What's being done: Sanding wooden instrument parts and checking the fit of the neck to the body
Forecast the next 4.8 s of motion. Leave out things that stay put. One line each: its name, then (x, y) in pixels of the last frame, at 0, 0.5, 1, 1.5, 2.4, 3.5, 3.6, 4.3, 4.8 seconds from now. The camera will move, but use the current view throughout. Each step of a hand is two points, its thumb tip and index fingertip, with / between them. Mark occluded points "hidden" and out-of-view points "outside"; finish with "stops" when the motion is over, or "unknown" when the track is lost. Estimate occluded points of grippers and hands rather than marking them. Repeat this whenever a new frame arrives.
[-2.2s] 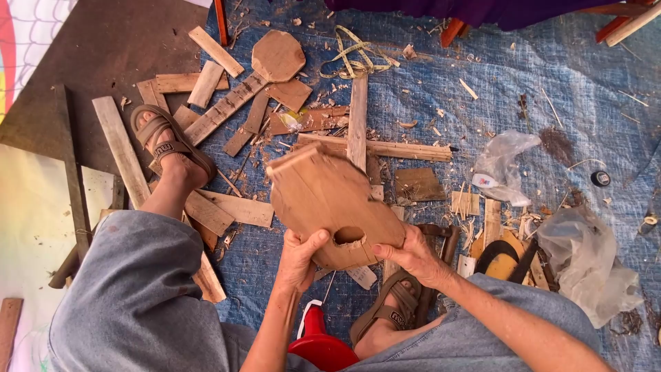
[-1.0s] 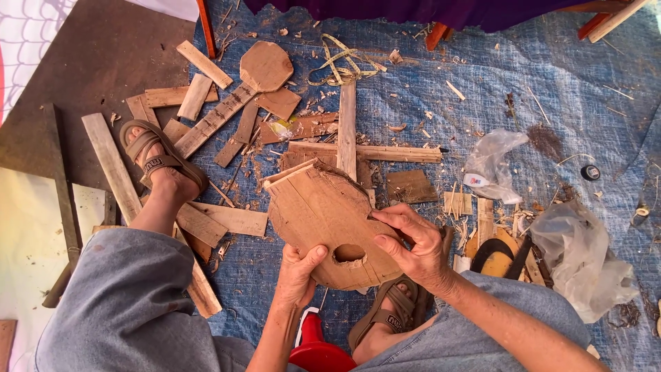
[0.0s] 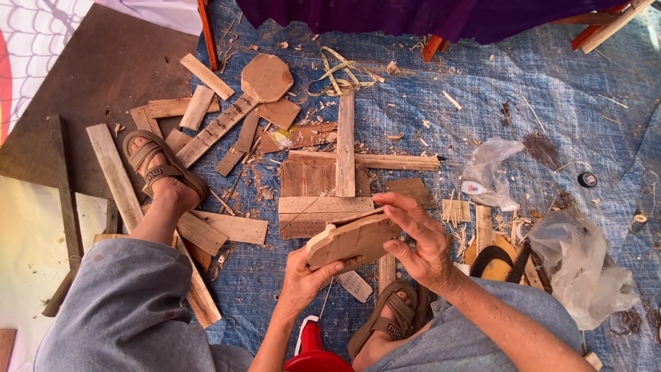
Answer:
guitar-shaped wooden body with sound hole: (353, 241) (366, 256) (356, 254) (351, 245) (324, 233) (335, 236) (335, 237) (320, 224) (319, 220)
left hand: (342, 268)/(339, 243) (356, 281)/(350, 265) (353, 273)/(349, 246) (342, 253)/(340, 240) (330, 260)/(317, 239) (308, 236)/(319, 236) (308, 237)/(319, 236) (296, 226)/(302, 231) (298, 226)/(296, 225)
right hand: (381, 245)/(383, 210) (382, 235)/(379, 225) (377, 266)/(371, 248) (366, 271)/(353, 233) (365, 262)/(366, 197) (364, 249)/(361, 195) (363, 251)/(362, 195) (360, 244)/(356, 235) (360, 243)/(357, 235)

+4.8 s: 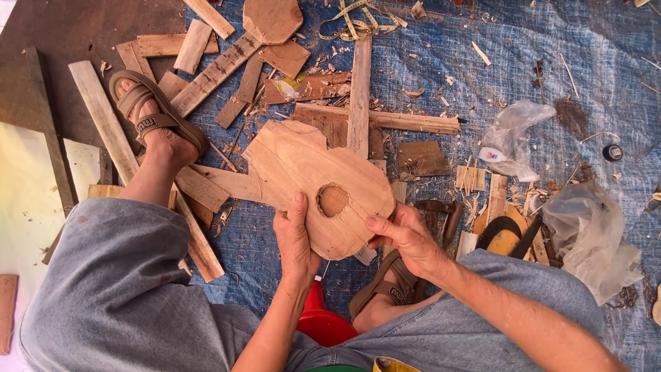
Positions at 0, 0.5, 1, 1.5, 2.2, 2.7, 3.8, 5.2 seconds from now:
guitar-shaped wooden body with sound hole: (322, 189) (330, 171) (322, 210) (327, 243) (324, 262) (320, 255) (316, 175) (297, 178)
left hand: (299, 195)/(297, 192) (323, 207)/(321, 198) (314, 228)/(300, 203) (303, 268)/(308, 228) (265, 261)/(308, 248) (247, 254)/(300, 243) (312, 197)/(308, 190) (298, 198)/(293, 194)
right hand: (366, 219)/(362, 208) (376, 215)/(373, 203) (376, 239)/(382, 223) (375, 261)/(381, 221) (383, 243)/(382, 220) (376, 246)/(378, 218) (355, 193)/(356, 193) (349, 169)/(350, 147)

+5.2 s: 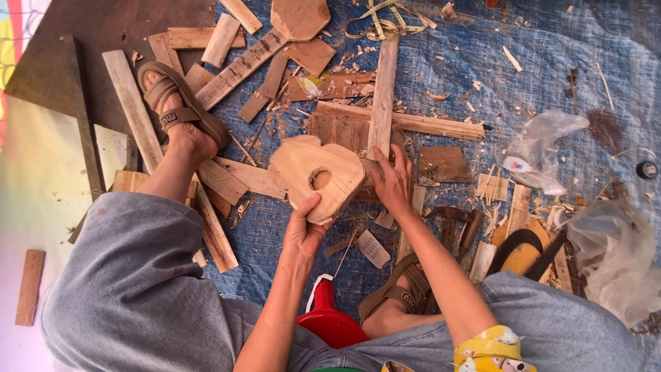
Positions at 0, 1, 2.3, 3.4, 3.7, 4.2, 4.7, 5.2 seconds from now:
guitar-shaped wooden body with sound hole: (317, 177) (318, 175) (333, 159) stops
left hand: (318, 197)/(312, 192) (301, 191)/(310, 191) (336, 186)/(321, 175) (342, 188)/(313, 179) (334, 187)/(302, 156) (332, 184)/(343, 155) (355, 190)/(360, 169) (354, 190)/(360, 170)
right hand: (371, 169)/(373, 147) (371, 143)/(353, 135) (389, 166)/(399, 151) (358, 190)/(362, 174) (358, 190)/(363, 173) (356, 189)/(361, 171) (392, 161)/(396, 150) (408, 153)/(417, 131)

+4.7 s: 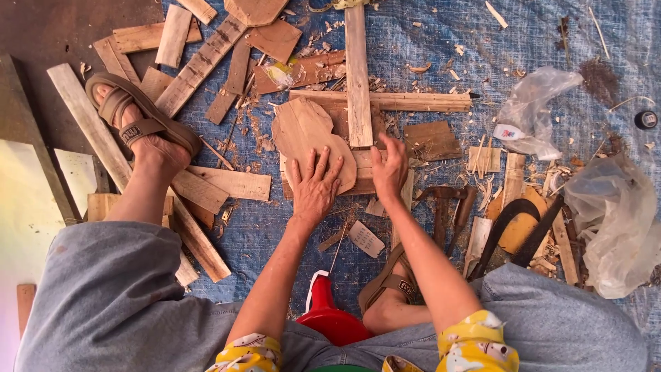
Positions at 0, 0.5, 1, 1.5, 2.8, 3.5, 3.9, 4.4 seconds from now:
small white glue bottle: (507, 132) (507, 132) (507, 132) (507, 132) (507, 132) (473, 145) (455, 133) (462, 128)
small clear plastic bag: (535, 110) (535, 110) (535, 110) (535, 110) (535, 110) (535, 110) (535, 110) (518, 101)
left hand: (339, 180)/(342, 158) (339, 181)/(343, 159) (345, 198)/(340, 160) stops
right hand: (375, 145)/(379, 133) (393, 132)/(400, 108) (535, 177)/(526, 154) (478, 241)/(476, 234) (490, 152)/(495, 133) (469, 152)/(478, 145) (449, 137)/(460, 131) (492, 122)/(518, 112)

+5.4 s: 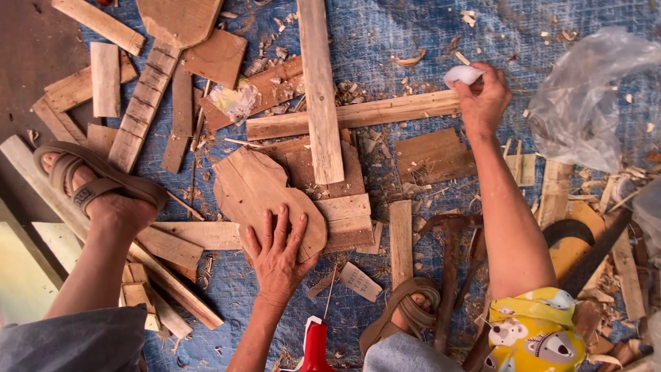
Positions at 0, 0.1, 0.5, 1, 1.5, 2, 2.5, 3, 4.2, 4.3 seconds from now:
small white glue bottle: (462, 75) (459, 71) (469, 90) stops
small clear plastic bag: (584, 98) (584, 98) (584, 98) (608, 108) (496, 197) (514, 176) (521, 170) (521, 171) (525, 186) (524, 188)
right hand: (457, 83)/(469, 67) (452, 80)/(467, 61) (453, 80)/(486, 50) (591, 165)/(581, 159) (470, 232)/(468, 226) (536, 178)/(530, 175) (517, 173)/(527, 165) (515, 169)/(528, 167) (546, 201)/(546, 188) (538, 191)/(541, 184)

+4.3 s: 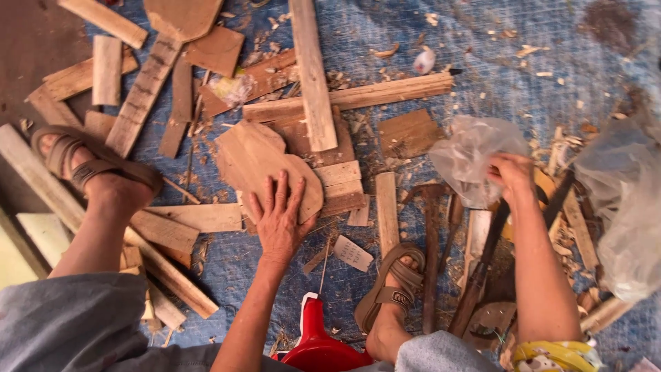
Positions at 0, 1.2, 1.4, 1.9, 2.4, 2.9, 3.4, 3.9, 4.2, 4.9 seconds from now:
small clear plastic bag: (479, 157) (459, 181) stops
bunch of small nails: hidden hidden hidden (497, 247) outside outside outside (362, 366) (378, 267) hidden
left hand: (317, 215)/(302, 177) (319, 216)/(303, 179) (323, 215)/(304, 178) (341, 228)/(357, 207) (325, 333)/(390, 328) (290, 337)/(357, 333) (296, 336)/(383, 330) (348, 299)/(387, 313) (370, 239)/(388, 246) (445, 195)/(454, 199)
right hand: (490, 160)/(492, 155) (462, 196)/(465, 192) (468, 203)/(472, 199) (501, 247)/(494, 239) outside outside outside (354, 355)/(354, 359) (498, 232)/(482, 236) (494, 175)/(499, 177)

